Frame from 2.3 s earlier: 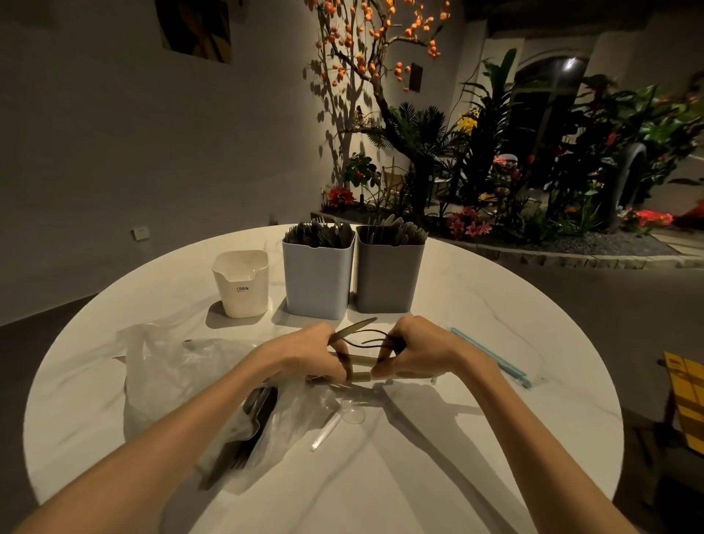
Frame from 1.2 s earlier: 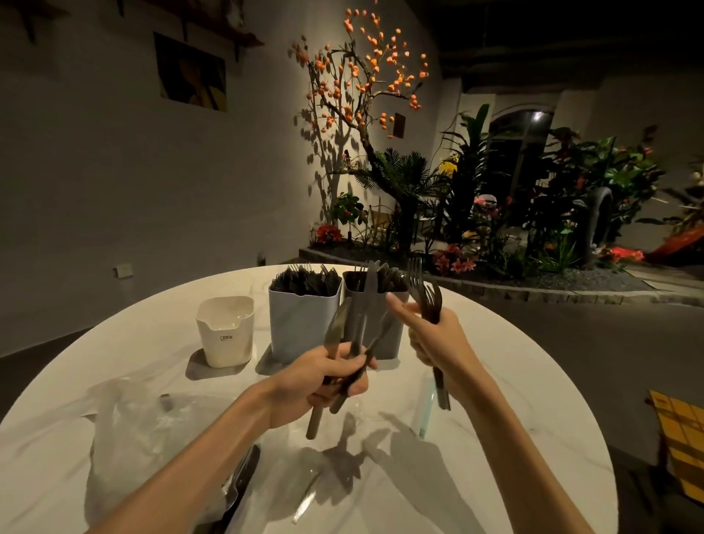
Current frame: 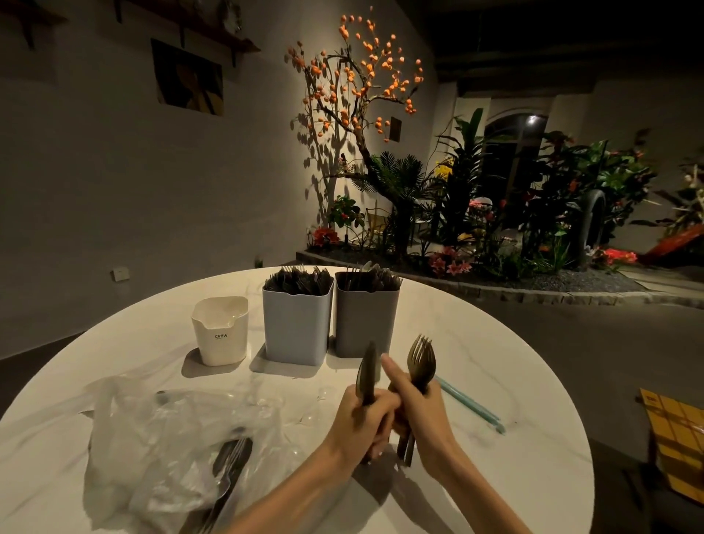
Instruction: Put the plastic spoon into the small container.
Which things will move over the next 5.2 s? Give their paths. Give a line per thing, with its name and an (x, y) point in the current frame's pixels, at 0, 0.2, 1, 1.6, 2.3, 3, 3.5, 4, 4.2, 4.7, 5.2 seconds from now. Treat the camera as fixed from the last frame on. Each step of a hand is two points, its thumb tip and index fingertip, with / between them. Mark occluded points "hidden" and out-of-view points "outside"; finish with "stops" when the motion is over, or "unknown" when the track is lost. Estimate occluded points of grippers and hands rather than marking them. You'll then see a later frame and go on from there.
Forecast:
bunch of dark plastic forks: (416, 391) (426, 386) (352, 228) (315, 246) hidden hidden hidden hidden hidden hidden hidden
bunch of dark plastic knives: (366, 396) (369, 396) (285, 233) (270, 259) (266, 252) (378, 210) hidden hidden hidden hidden hidden
bunch of clear plastic spoons: hidden hidden hidden hidden hidden hidden hidden (343, 404) (334, 409) (349, 399) (360, 370)
left hand: (402, 391)/(387, 429) (402, 391)/(389, 424) (312, 248)/(288, 237) (281, 265)/(285, 261) (289, 242)/(295, 250) (331, 258)/(334, 242) (313, 282)/(325, 276) (311, 419)/(305, 391) (302, 434)/(298, 391) (324, 409)/(310, 408) (333, 382)/(331, 383)
right hand: (382, 359)/(390, 399) (392, 355)/(391, 389) (343, 199)/(337, 228) (289, 234)/(298, 245) (294, 227)/(292, 230) (391, 143)/(381, 168) (356, 232)/(348, 235) (337, 416)/(353, 393) (332, 411)/(344, 405) (346, 399)/(347, 398) (328, 352)/(334, 379)

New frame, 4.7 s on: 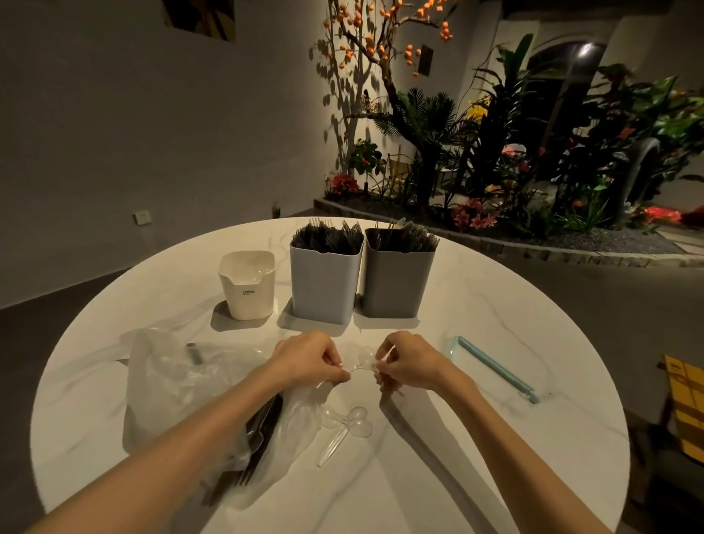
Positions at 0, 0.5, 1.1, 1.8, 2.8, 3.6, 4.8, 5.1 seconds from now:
bunch of clear plastic spoons: (380, 361) (395, 337) (401, 344) (376, 335) (387, 343) (397, 342) (395, 334) (394, 352)
clear plastic spoon: (338, 439) (338, 439) (338, 439) (338, 439) (338, 439) (355, 421) (379, 339) hidden
left hand: (355, 370)/(340, 367) (366, 346)/(363, 346) (331, 352)/(324, 339) (342, 329)/(334, 329) (366, 339)/(361, 328) (369, 433)/(358, 410) (342, 389)/(331, 385) (302, 397)/(297, 387)
right hand: (376, 361)/(377, 360) (362, 316)/(367, 344) (404, 309)/(385, 336) (371, 304)/(366, 343) (384, 315)/(371, 336) (382, 313)/(370, 330) (383, 312)/(380, 337) (385, 314)/(379, 328)

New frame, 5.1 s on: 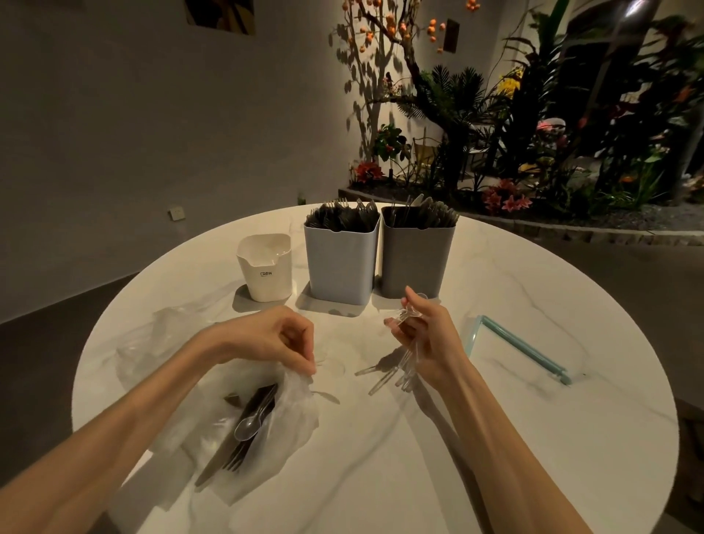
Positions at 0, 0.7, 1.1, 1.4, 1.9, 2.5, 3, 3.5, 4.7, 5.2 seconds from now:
bunch of clear plastic spoons: (409, 330) (388, 338) (384, 314) (374, 327) (378, 322) (371, 333) (379, 341) (372, 348) (261, 274) (240, 258)
left hand: (315, 373)/(310, 364) (316, 322)/(303, 332) (354, 339)/(351, 336) (332, 365)/(326, 333) (349, 389)/(343, 345) (350, 381)/(347, 354) (374, 374)/(380, 362) (366, 377)/(371, 357) (281, 298)/(271, 293) (276, 271)/(263, 252)
right hand: (400, 291)/(394, 305) (374, 301)/(375, 325) (355, 292)/(352, 314) (360, 297)/(360, 325) (355, 297)/(353, 312) (355, 302)/(351, 332) (373, 303)/(369, 337) (344, 300)/(355, 320) (213, 227)/(223, 216) (198, 232)/(231, 255)

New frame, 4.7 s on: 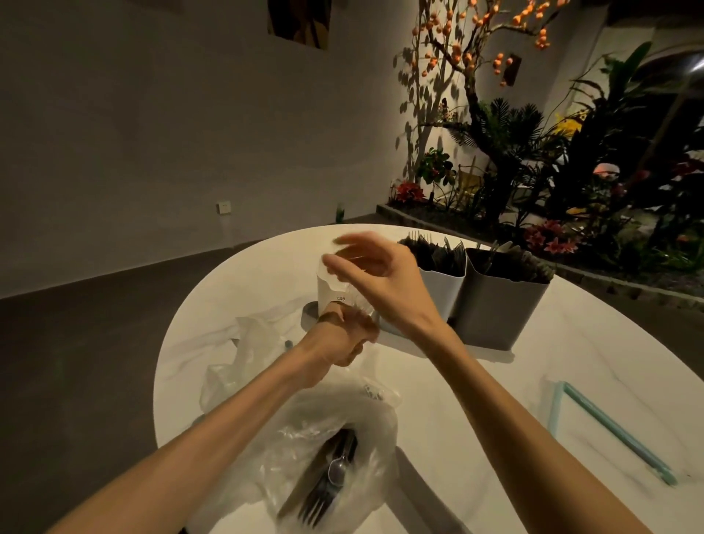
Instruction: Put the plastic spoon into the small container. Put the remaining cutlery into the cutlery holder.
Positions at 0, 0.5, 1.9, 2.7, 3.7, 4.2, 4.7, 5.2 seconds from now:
translucent plastic bag: (303, 424) (303, 424) (303, 424) (303, 424) (274, 445) (336, 416) (345, 414) (350, 398)
bunch of clear plastic spoons: (354, 306) (342, 290) (331, 274) hidden hidden hidden hidden hidden
bunch of dark forks and knives: (327, 476) (327, 476) (327, 476) (327, 476) (327, 476) (382, 443) (410, 428) (362, 411)
left hand: (370, 334)/(365, 330) (369, 306)/(362, 286) (339, 295)/(316, 248) (321, 299)/(308, 255) (305, 360)/(308, 359) (331, 321)/(336, 326) (341, 315)/(347, 325) (340, 301)/(350, 317)
right hand: (330, 259)/(335, 247) (317, 262)/(336, 286) (330, 266)/(339, 274) (322, 258)/(331, 278) (323, 466)/(301, 453) (343, 396)/(367, 381) (371, 406)/(372, 387) (329, 396)/(327, 365)

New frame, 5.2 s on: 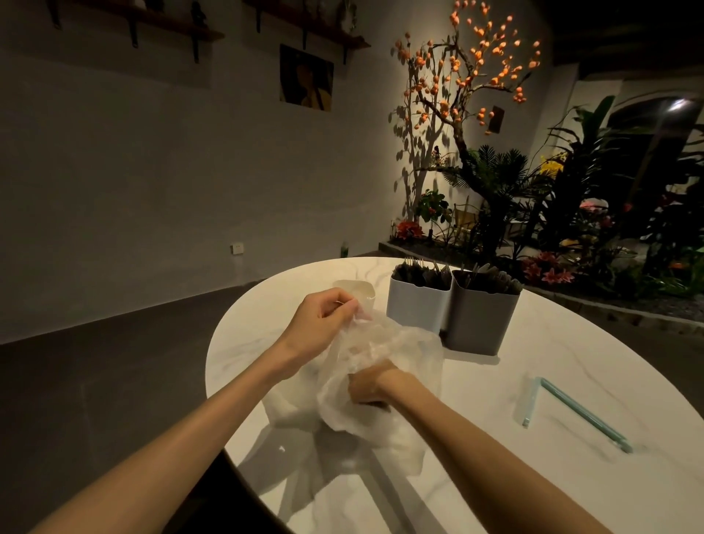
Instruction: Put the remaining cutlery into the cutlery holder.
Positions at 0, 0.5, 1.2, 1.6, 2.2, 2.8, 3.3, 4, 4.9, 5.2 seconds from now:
translucent plastic bag: (363, 369) (348, 369) (347, 360) (354, 338) (372, 328) (373, 348) (337, 356) (380, 408) (400, 408) (400, 408)
bunch of dark forks and knives: (372, 396) (338, 384) hidden hidden (380, 343) (398, 340) (418, 339) (520, 375) (473, 398) (461, 404)
small bunch of clear plastic spoons: hidden hidden hidden hidden hidden hidden (392, 321) (492, 340) (467, 380) (460, 391)
left hand: (354, 302)/(361, 313) (332, 303)/(339, 313) (325, 298)/(333, 307) (281, 290)/(282, 291) (309, 333)/(315, 349) (325, 384)/(327, 354) (270, 364)/(267, 348) (394, 384)/(387, 360) (416, 387)/(435, 346) (410, 386)/(421, 339)
right hand: (345, 383)/(342, 362) (326, 393)/(331, 376) (324, 393)/(323, 364) (343, 365)/(344, 364) (389, 327)/(375, 333) (379, 334)/(377, 335) (383, 337)/(374, 341) (477, 365)/(463, 370) unknown

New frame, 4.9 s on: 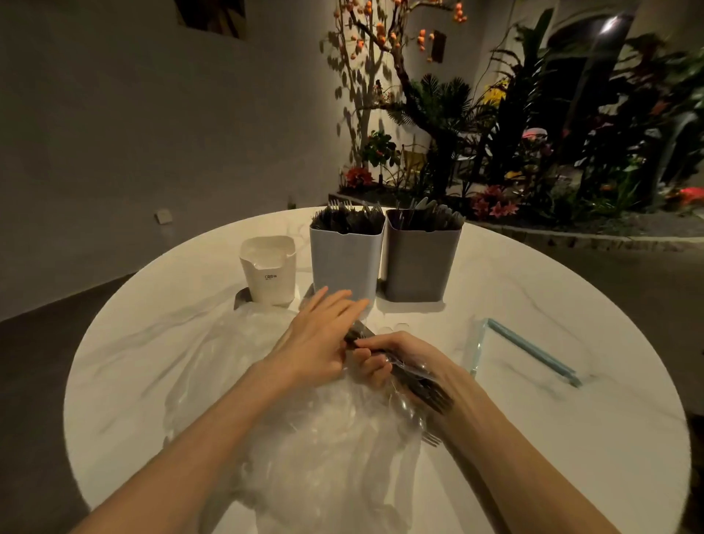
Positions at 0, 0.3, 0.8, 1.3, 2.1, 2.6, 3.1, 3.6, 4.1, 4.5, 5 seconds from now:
bunch of dark forks and knives: (408, 362) (396, 370) (382, 372) (373, 368) (371, 398) stops
small bunch of clear plastic spoons: (401, 340) (396, 353) (373, 353) (370, 355) (360, 337) (388, 316) (404, 335) (402, 318) (445, 322) (437, 305) (432, 314)
clear plastic spoon: hidden hidden hidden hidden hidden (441, 438) (441, 438) (441, 438) (439, 435) (410, 307) (433, 309)
left hand: (348, 354)/(368, 303) (346, 352)/(353, 296) (331, 346)/(346, 297) (329, 355)/(358, 311) (331, 335)/(343, 316) (342, 329)/(345, 325) (393, 383)/(384, 369) (394, 321)/(392, 306) (429, 424)/(422, 403) (409, 329)/(402, 334) (411, 385)/(400, 372)

